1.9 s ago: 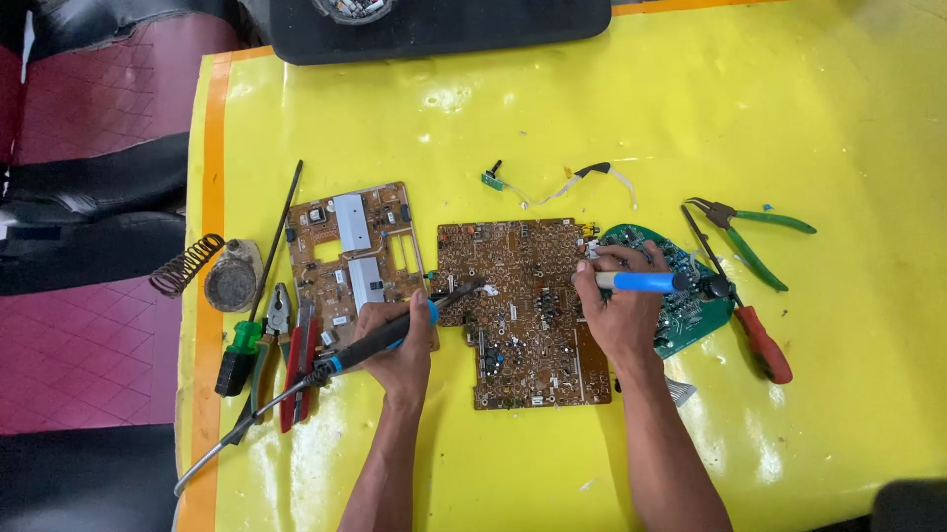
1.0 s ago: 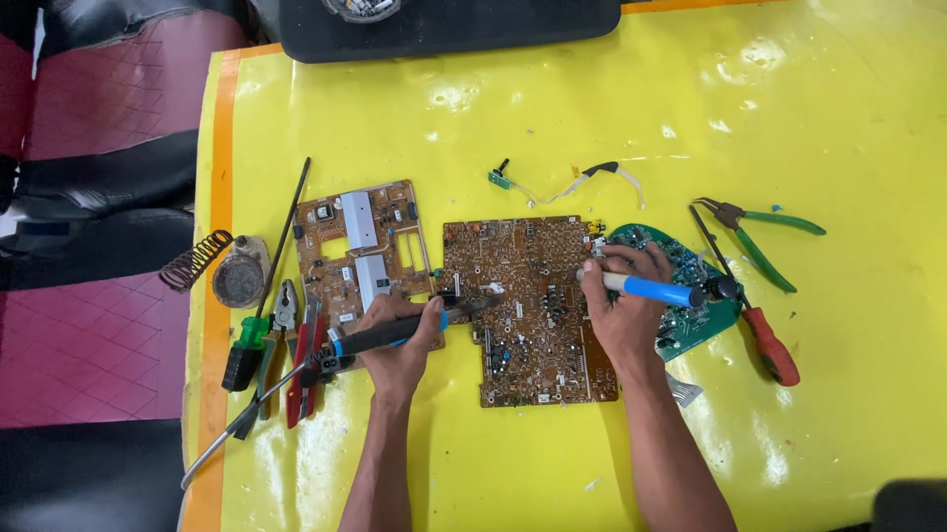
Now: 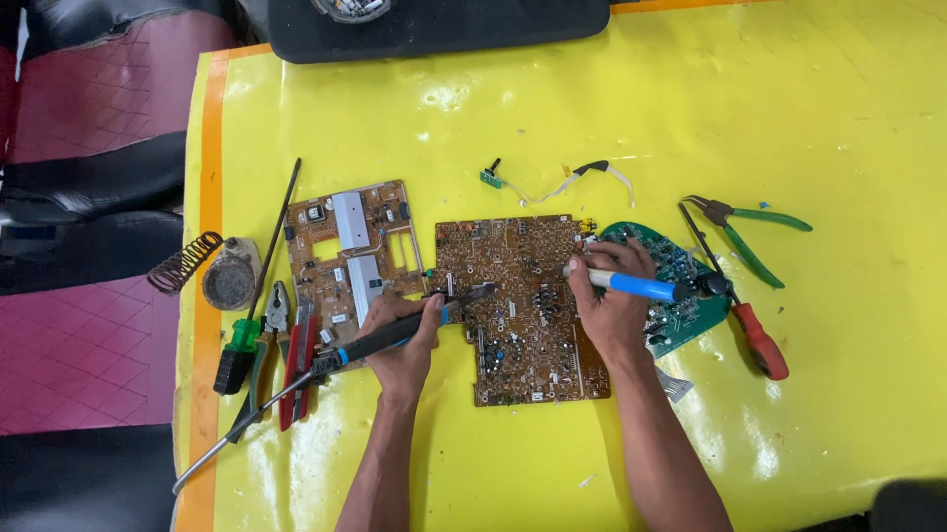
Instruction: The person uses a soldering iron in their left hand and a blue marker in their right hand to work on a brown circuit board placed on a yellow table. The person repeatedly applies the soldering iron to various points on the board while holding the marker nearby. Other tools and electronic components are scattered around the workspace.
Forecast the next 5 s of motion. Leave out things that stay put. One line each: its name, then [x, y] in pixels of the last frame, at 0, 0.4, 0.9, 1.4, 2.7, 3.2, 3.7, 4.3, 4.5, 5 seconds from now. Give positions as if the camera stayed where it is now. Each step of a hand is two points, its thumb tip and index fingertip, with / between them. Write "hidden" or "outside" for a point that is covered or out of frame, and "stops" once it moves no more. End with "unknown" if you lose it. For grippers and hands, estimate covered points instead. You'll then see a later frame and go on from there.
black and blue soldering iron: [391, 334] [396, 332] [408, 334] [416, 339] [404, 342] [403, 341] [401, 341] [405, 337] stops
left hand: [437, 301]/[427, 306] [443, 303]/[432, 306] [448, 302]/[439, 305] [458, 307]/[444, 308] [442, 305]/[427, 308] stops
right hand: [576, 256]/[573, 268] [573, 256]/[569, 260] [562, 256]/[561, 260] [560, 256]/[558, 258] [580, 255]/[578, 264] [588, 253]/[586, 266] [595, 250]/[588, 259] [572, 252]/[569, 261] [566, 257]/[568, 266] [557, 261]/[558, 267]

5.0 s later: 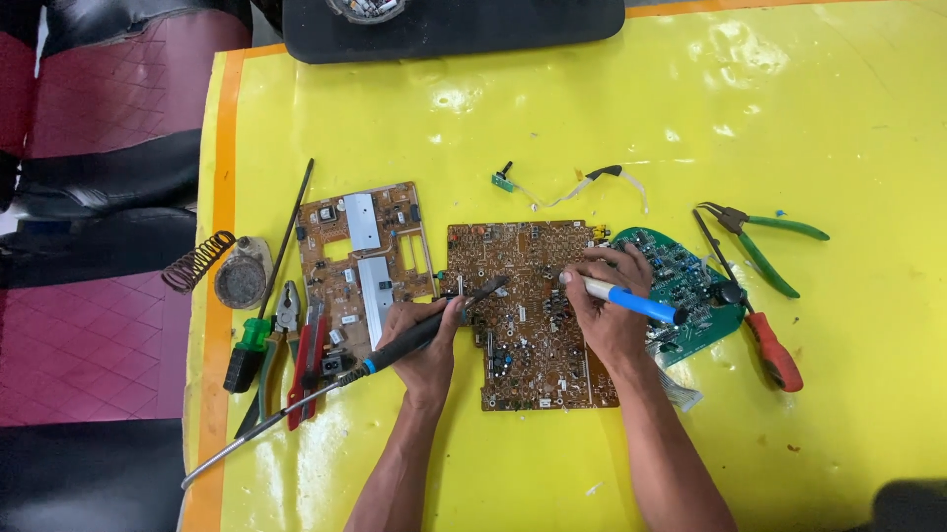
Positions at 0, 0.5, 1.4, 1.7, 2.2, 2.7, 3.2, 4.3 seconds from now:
blue and silver marker-like desoldering pump: [623, 297] [617, 304] [640, 287] [641, 288] [649, 289] [647, 287] [619, 294] [620, 293]
right hand: [569, 266]/[569, 273] [565, 267]/[565, 270] [588, 262]/[586, 277] [591, 261]/[589, 275] [602, 258]/[598, 273] [593, 257]/[594, 268] [571, 259]/[574, 258] [568, 264]/[571, 268]

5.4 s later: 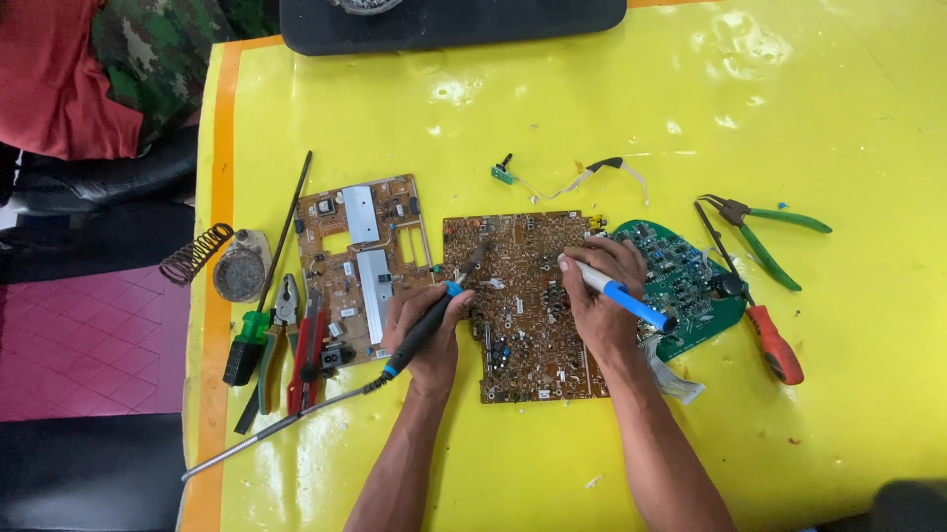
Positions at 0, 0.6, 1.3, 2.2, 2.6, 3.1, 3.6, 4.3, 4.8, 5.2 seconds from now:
black and blue soldering iron: [423, 328] [422, 325] [421, 326] [424, 324] [417, 334] [417, 328] [413, 333] [402, 327] stops
blue and silver marker-like desoldering pump: [616, 291] [623, 275] [616, 276] [616, 275] [623, 277] [623, 280] [629, 277] [633, 279] [641, 269] [646, 274]
left hand: [472, 294]/[444, 289] [469, 294]/[444, 290] [467, 293]/[444, 289] [469, 293]/[446, 288] [461, 297]/[439, 295] [459, 294]/[443, 290] [451, 295]/[439, 295] [444, 290]/[436, 296] [438, 301]/[430, 307] [447, 306]/[437, 309]
right hand: [564, 255]/[564, 254] [568, 247]/[579, 252] [564, 251]/[571, 249] [568, 249]/[574, 247] [569, 252]/[575, 257] [574, 254]/[578, 258] [581, 253]/[584, 259] [584, 254]/[589, 258] [584, 262]/[588, 272] [590, 259]/[591, 267]

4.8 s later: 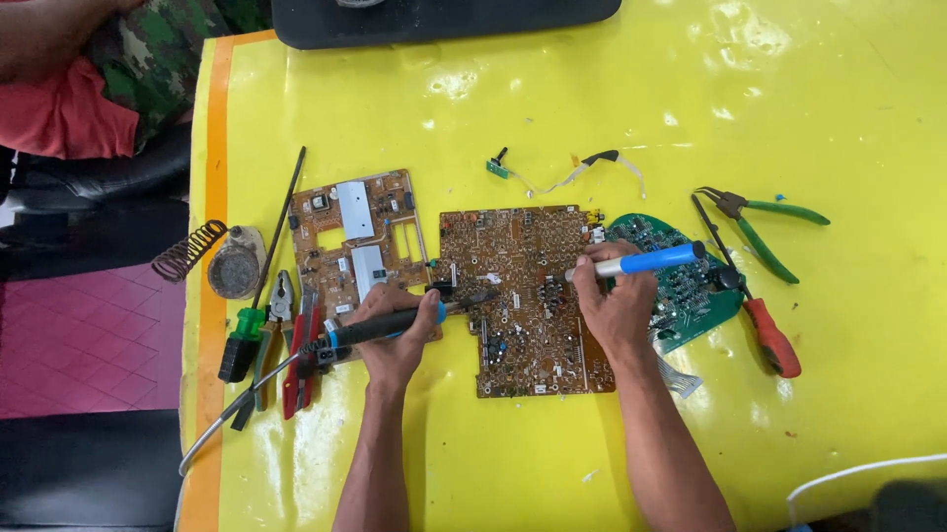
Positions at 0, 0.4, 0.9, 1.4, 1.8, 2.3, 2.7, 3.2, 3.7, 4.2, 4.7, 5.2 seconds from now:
black and blue soldering iron: [386, 324] [391, 327] [393, 326] [391, 326] [396, 325] [394, 325] [397, 327] [401, 324] [402, 329] stops
left hand: [432, 297]/[425, 302] [441, 301]/[432, 304] [440, 299]/[432, 300] [437, 297]/[431, 298] [445, 300]/[438, 299] [442, 298]/[435, 299] [448, 302]/[438, 302] stops
right hand: [579, 256]/[584, 266] [585, 253]/[587, 261] [594, 253]/[593, 261] [594, 252]/[592, 261] [596, 251]/[597, 261] [599, 251]/[602, 258] [591, 252]/[593, 262] [594, 253]/[595, 260] [590, 255]/[593, 263] [581, 253]/[585, 263] [572, 257]/[578, 267] [572, 255]/[578, 265]

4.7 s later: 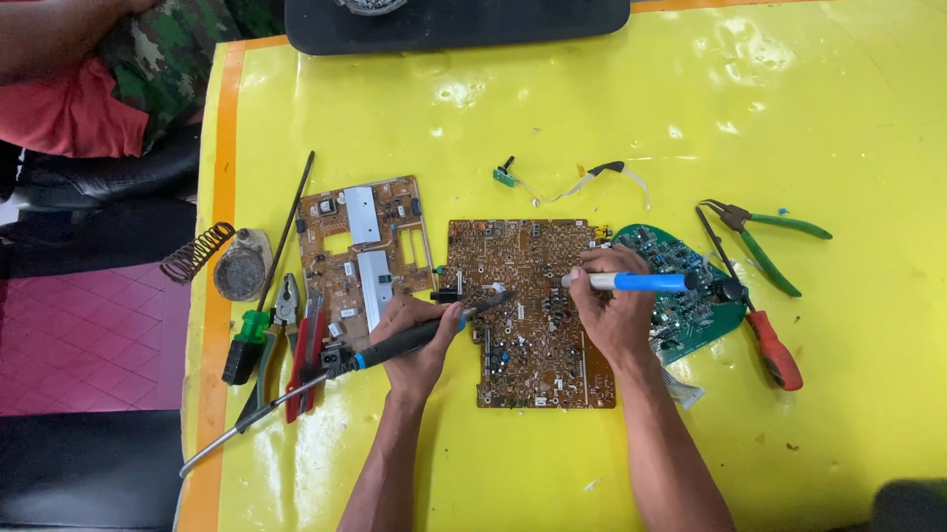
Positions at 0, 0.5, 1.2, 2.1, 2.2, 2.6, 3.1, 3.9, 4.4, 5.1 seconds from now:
black and blue soldering iron: [411, 337] [409, 340] [409, 337] [445, 359] [448, 362] [460, 358] [455, 355] [456, 354] [454, 355] [450, 359]
left hand: [457, 310]/[449, 309] [453, 308]/[445, 308] [454, 309]/[444, 310] [490, 326]/[477, 325] [495, 329]/[483, 327] [503, 324]/[488, 321] [501, 318]/[485, 319] stops
right hand: [575, 266]/[580, 276] [575, 264]/[580, 274] [586, 262]/[590, 272] [585, 260]/[590, 269] [585, 260]/[589, 269] [573, 265]/[580, 273] [581, 263]/[586, 271] [596, 259]/[598, 270] stops

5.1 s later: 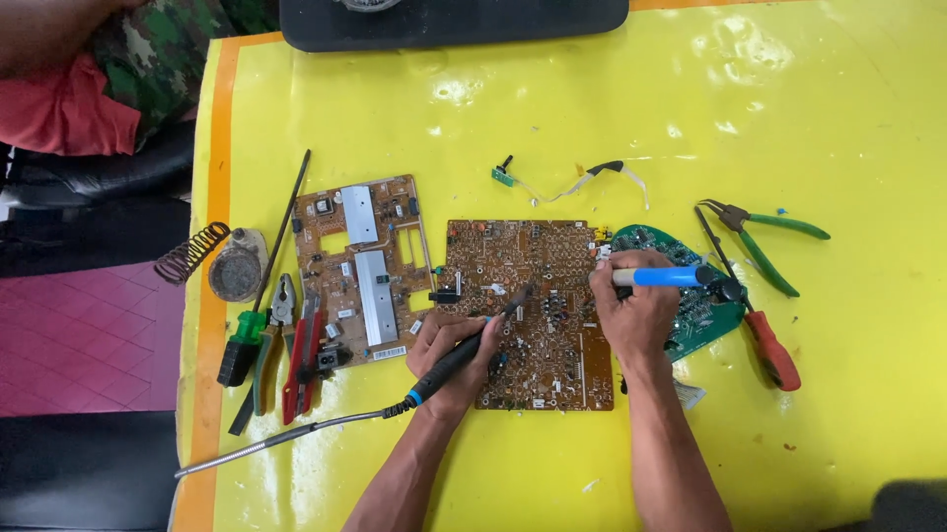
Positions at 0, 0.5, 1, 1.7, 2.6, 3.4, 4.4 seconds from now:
blue and silver marker-like desoldering pump: [650, 276] [655, 277] [651, 280] [648, 282] [643, 280] [637, 282] [579, 332]
right hand: [603, 260]/[607, 272] [606, 258]/[608, 272] [602, 260]/[608, 269] [599, 263]/[605, 271] [594, 266]/[597, 278] [579, 274]/[584, 280] [561, 295]/[562, 284]

